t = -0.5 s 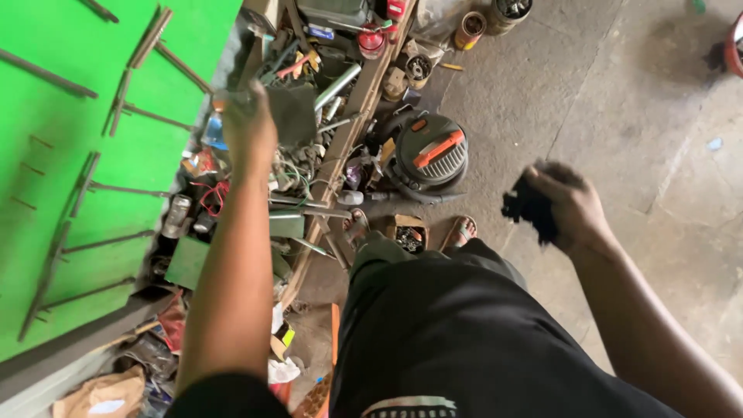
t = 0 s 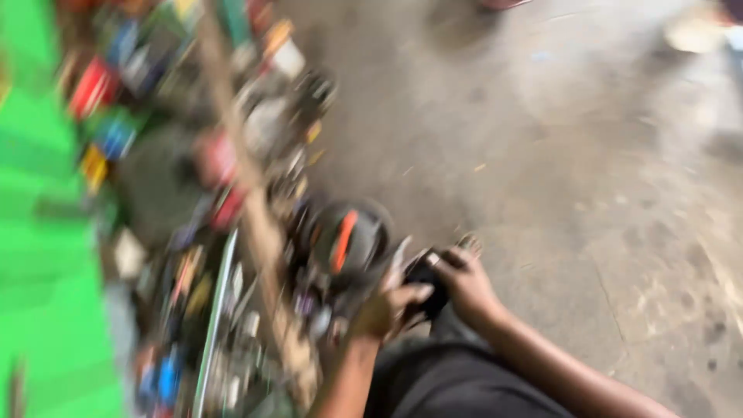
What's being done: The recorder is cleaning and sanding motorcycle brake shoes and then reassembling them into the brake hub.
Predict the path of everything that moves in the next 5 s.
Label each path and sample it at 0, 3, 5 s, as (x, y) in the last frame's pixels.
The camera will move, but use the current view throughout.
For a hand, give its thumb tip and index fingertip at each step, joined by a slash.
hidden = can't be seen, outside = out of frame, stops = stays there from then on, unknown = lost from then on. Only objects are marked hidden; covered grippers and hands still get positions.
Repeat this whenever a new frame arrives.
black rag: (425, 284) hidden outside
left hand: (422, 292)/(411, 241) outside unknown
right hand: (431, 258)/(427, 259) outside outside

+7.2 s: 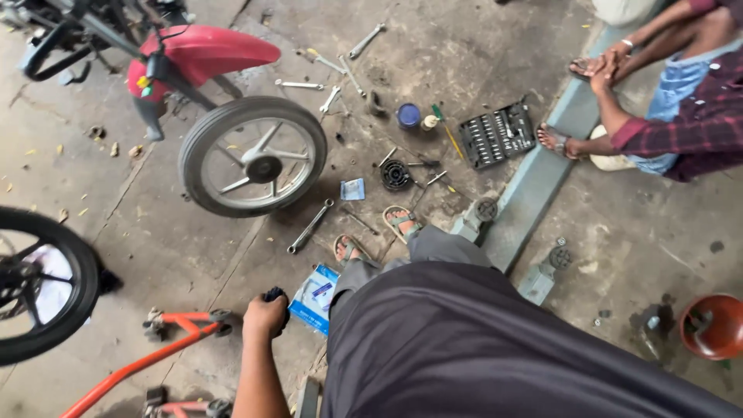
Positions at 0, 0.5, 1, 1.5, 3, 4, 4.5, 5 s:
black rag: (275, 302) (271, 302) (301, 274) (400, 240) (394, 228) stops
curved metal brake shoe: hidden hidden hidden hidden (360, 183) (364, 198) stops
curved metal brake shoe: hidden hidden hidden hidden (375, 164) (375, 189) (375, 197) (374, 206)
left hand: (282, 299)/(275, 305) (276, 300)/(270, 306) (312, 277)/(301, 277) (402, 236)/(391, 228) (365, 178)/(368, 178) (367, 196)/(360, 197) (366, 198)/(358, 197) (366, 200)/(363, 209)

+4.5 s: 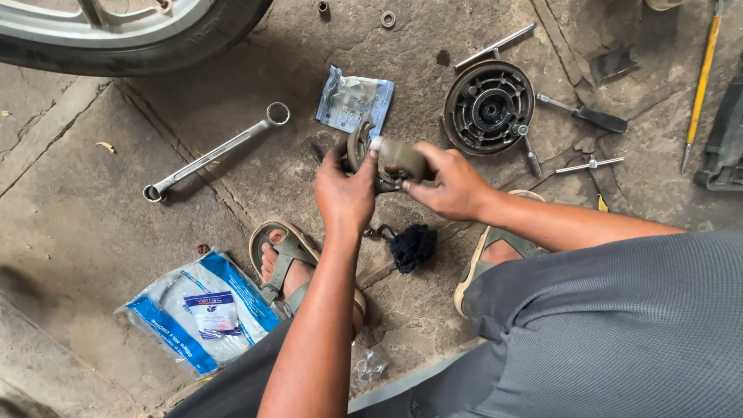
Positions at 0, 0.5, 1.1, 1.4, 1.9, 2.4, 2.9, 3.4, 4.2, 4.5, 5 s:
curved metal brake shoe: (360, 145) (365, 157) (367, 164) (369, 155) (369, 155) (369, 155) (369, 155) (370, 160) (372, 167) (363, 156) hidden
curved metal brake shoe: (402, 157) (389, 179) (421, 144) (424, 146) (416, 154) (428, 156) (425, 155) (495, 32) outside stops
left hand: (371, 154)/(352, 141) (373, 159)/(356, 175) (371, 179)/(354, 174) (404, 178)/(401, 166) (402, 176)/(397, 170) (412, 157)/(412, 152) (402, 150)/(410, 155) (400, 86)/(412, 88) (378, 187)/(349, 180) (367, 175)/(344, 163) unknown
right hand: (407, 188)/(401, 161) (404, 203)/(394, 173) (419, 167)/(408, 147) (426, 156)/(407, 146) (420, 177)/(403, 155) (439, 160)/(418, 160) (432, 151)/(411, 147) (502, 28)/(498, 17) (604, 83)/(636, 32) (601, 52)/(610, 44) unknown

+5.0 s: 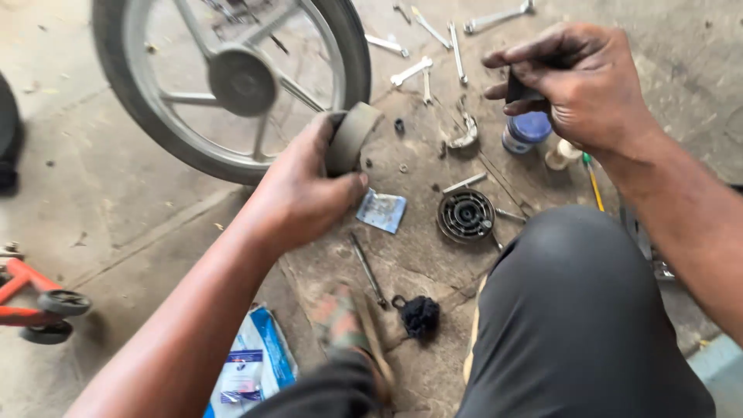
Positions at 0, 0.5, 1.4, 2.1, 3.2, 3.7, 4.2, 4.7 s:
curved metal brake shoe: (352, 139) (325, 218) (285, 215) (311, 259) (304, 270) (300, 273) (297, 271) (304, 280)
piece of dark sandpaper with yellow back: (522, 88) (452, 146) (392, 214) (309, 249) (299, 256) (294, 253) (291, 244) (293, 247)
left hand: (361, 175)/(356, 119) (331, 259)/(340, 203) (303, 238)/(291, 202) (318, 271)/(319, 254) (315, 277)/(309, 260) (313, 280)/(304, 262) (308, 281)/(300, 261) (310, 294)/(302, 273)
right hand: (520, 63)/(510, 52) (458, 146)/(430, 123) (399, 223)/(389, 212) (335, 257)/(313, 241) (328, 276)/(299, 246) (322, 271)/(295, 243) (315, 263)/(296, 245) (322, 265)/(299, 245)

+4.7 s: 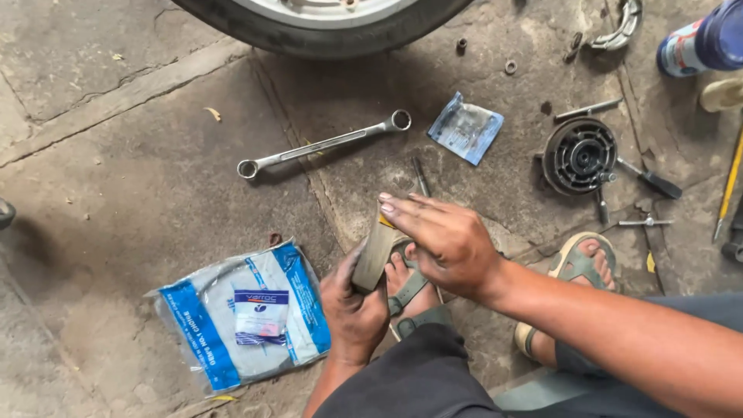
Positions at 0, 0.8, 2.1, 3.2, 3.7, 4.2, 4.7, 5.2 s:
curved metal brake shoe: (375, 252) (361, 248) (350, 253) (361, 245) (357, 252) (350, 242) (346, 244) (353, 242)
piece of dark sandpaper with yellow back: (385, 219) (365, 224) (361, 231) (364, 232) (361, 232) (357, 232) (350, 223) (362, 229)
left hand: (382, 271)/(371, 239) (377, 252)/(370, 239) (367, 251)/(367, 239) (368, 261)/(368, 242) (366, 259)/(366, 242) (365, 257)/(361, 232) (365, 258)/(365, 236) (367, 256)/(361, 226)
right hand: (414, 241)/(385, 208) (383, 268)/(358, 242) (379, 284)/(353, 257) (386, 255)/(371, 236) (384, 261)/(359, 245) (384, 267)/(356, 257) (374, 257)/(353, 242) (381, 260)/(355, 245)

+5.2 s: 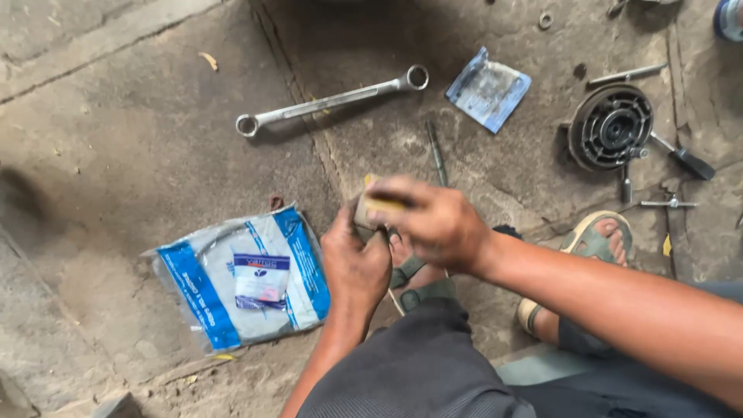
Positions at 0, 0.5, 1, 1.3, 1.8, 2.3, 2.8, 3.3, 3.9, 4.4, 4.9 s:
curved metal brake shoe: (366, 210) (375, 222) (376, 230) (388, 233) (389, 224) (448, 233) (378, 180) (380, 182) (363, 185) (368, 194) (361, 192)
piece of dark sandpaper with yellow back: (378, 197) (392, 164) (394, 173) (410, 165) (428, 156) (449, 132) (468, 119) (405, 142) (376, 186) (367, 168) (366, 165)
left hand: (380, 225)/(375, 193) (381, 244)/(374, 207) (384, 250)/(379, 216) (390, 246)/(380, 216) (383, 247)/(366, 215) (408, 274)/(426, 210) (384, 218)/(371, 158) (379, 209)/(375, 170) (371, 204)/(369, 167) (372, 199)/(368, 201) (371, 203)/(368, 197)
right hand: (396, 231)/(370, 214) (418, 208)/(394, 187) (409, 226)/(392, 207) (412, 216)/(404, 186) (443, 164)/(429, 148) (456, 142)/(443, 119) (465, 124)/(458, 105) (430, 174)/(381, 141) (412, 215)/(364, 178) (406, 186)/(372, 176) (390, 199)/(361, 183)

